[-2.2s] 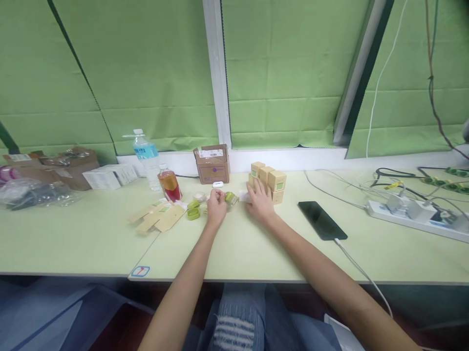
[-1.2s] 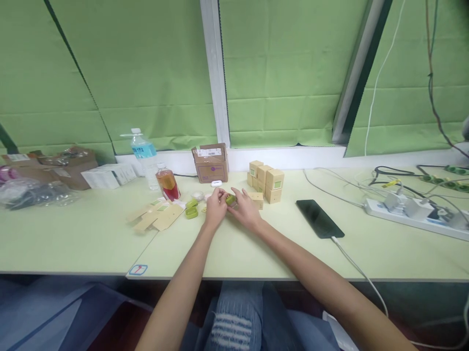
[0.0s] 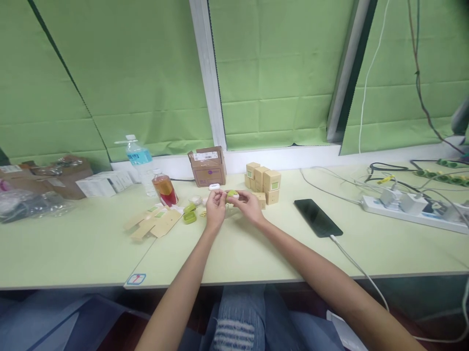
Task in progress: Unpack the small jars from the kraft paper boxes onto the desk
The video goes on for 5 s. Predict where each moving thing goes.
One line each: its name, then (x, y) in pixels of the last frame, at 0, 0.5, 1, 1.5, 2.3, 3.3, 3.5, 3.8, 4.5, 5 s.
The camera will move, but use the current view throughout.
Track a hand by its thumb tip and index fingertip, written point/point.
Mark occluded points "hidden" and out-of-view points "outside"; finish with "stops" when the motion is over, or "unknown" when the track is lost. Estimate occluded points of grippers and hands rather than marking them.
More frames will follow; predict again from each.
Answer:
green jar wrapper: (230, 196) (229, 196) hidden hidden (216, 195) (236, 193) (237, 192) (237, 193) stops
left hand: (226, 193)/(225, 194) (235, 196)/(233, 190) (230, 196)/(236, 194) (227, 195)/(233, 195) (212, 185)/(213, 187) (229, 189)/(231, 191) (232, 192)/(233, 192) (233, 193)/(234, 193) stops

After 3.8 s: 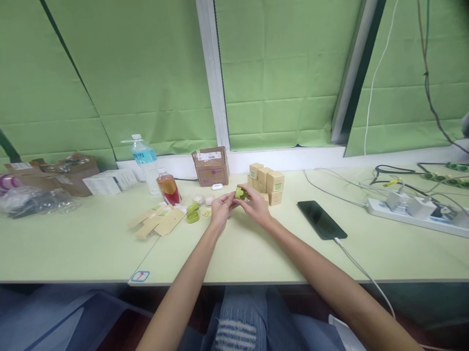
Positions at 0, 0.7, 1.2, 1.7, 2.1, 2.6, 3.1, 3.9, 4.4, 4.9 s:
small kraft paper box: (265, 198) (265, 198) (265, 198) (265, 198) (265, 198) (265, 198) (265, 198) (254, 193) (240, 206) (227, 196)
green jar wrapper: (240, 193) (240, 197) (239, 196) (238, 197) (230, 191) (192, 202) (188, 201) (188, 207) (188, 211) (188, 211)
small white jar: hidden hidden hidden hidden hidden (226, 212) (219, 209) (213, 207) stops
left hand: (236, 193)/(237, 193) (236, 191)/(240, 195) (236, 190)/(239, 195) (235, 190)/(239, 195) (223, 184)/(229, 187) (204, 195)/(198, 195) (197, 196)/(185, 196) (208, 198)/(203, 193) (244, 215)/(239, 197) (227, 198)/(219, 191)
right hand: (235, 199)/(236, 187) (236, 202)/(232, 188) (236, 200)/(232, 187) (236, 200)/(230, 187) (231, 201)/(231, 182) (235, 203)/(233, 200) (225, 221)/(224, 219) (243, 196)/(247, 188) unknown

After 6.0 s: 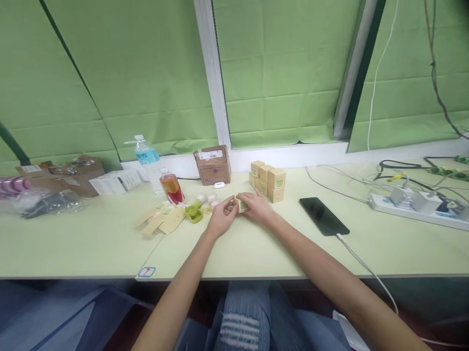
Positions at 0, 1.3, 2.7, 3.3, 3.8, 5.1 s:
small kraft paper box: (242, 204) (243, 202) (229, 189) (171, 208) (168, 209) (153, 213)
left hand: (239, 207)/(236, 196) (238, 208)/(240, 206) (226, 199)/(226, 196) (167, 217)/(169, 205) (163, 218)/(166, 206) (170, 216)/(166, 216)
right hand: (241, 209)/(235, 200) (244, 207)/(239, 197) (236, 193)/(235, 194) (238, 206)/(237, 212) (239, 206)/(238, 212) (271, 176)/(286, 164)

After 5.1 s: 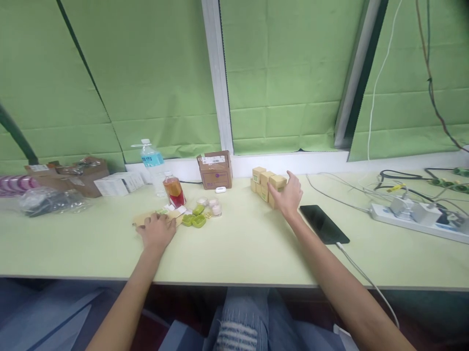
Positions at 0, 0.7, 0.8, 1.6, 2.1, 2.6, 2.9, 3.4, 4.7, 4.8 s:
small kraft paper box: (278, 183) (253, 190) (251, 193) (244, 208) (244, 209) (243, 209) (242, 209) (244, 209) (248, 206) (248, 206)
left hand: (172, 219)/(168, 219) (258, 199)/(245, 184) (260, 196)/(249, 186) (242, 209)/(242, 199) (244, 210)/(245, 203) (242, 213)/(246, 206) (241, 213)/(244, 205) (245, 208)/(246, 205) (243, 212)/(246, 208) (243, 212)/(245, 205)
right hand: (272, 183)/(287, 172) (256, 198)/(257, 184) (254, 202)/(253, 189) (240, 221)/(241, 202) (240, 218)/(240, 202) (236, 221)/(238, 206) (237, 221)/(237, 205) (238, 220)/(238, 204) (243, 216)/(244, 203) (243, 216)/(244, 203)

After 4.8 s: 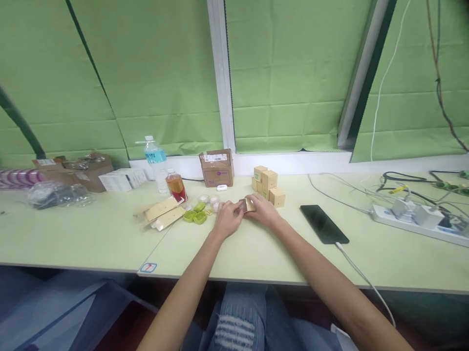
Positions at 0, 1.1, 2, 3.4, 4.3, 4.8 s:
small kraft paper box: (249, 204) (253, 202) (264, 200) stops
green jar wrapper: hidden (234, 201) (235, 204) (235, 201) (232, 199) (225, 197)
left hand: (243, 210)/(246, 203) (231, 199)/(232, 200) (230, 199)/(233, 200) (239, 201)/(239, 192) (239, 197)/(238, 192) (225, 193)/(223, 191)
right hand: (243, 214)/(245, 201) (252, 207)/(251, 192) (235, 220)/(237, 196) (239, 206)/(234, 193) stops

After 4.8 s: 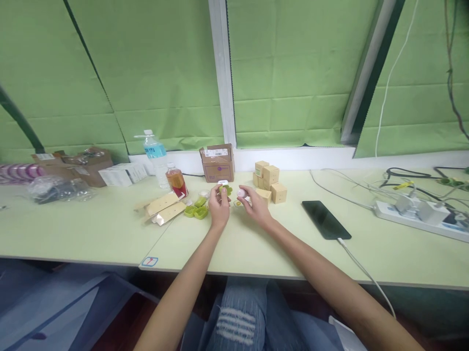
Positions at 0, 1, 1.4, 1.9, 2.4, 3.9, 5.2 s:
green jar wrapper: (225, 192) (243, 193) (243, 194) (244, 197) (244, 197) (214, 191) (199, 204)
small white jar: (241, 194) hidden hidden hidden hidden (218, 203) (218, 203)
left hand: (225, 188)/(224, 186) (236, 191)/(238, 190) (240, 194)/(240, 195) (240, 195)/(241, 196) (241, 195)/(241, 198) (210, 184)/(212, 188) (201, 213)/(194, 226)
right hand: (239, 198)/(238, 188) (239, 200)/(238, 187) (239, 201)/(239, 188) (238, 204)/(238, 191) (238, 203)/(239, 190) (239, 199)/(238, 200) (236, 206)/(240, 215)

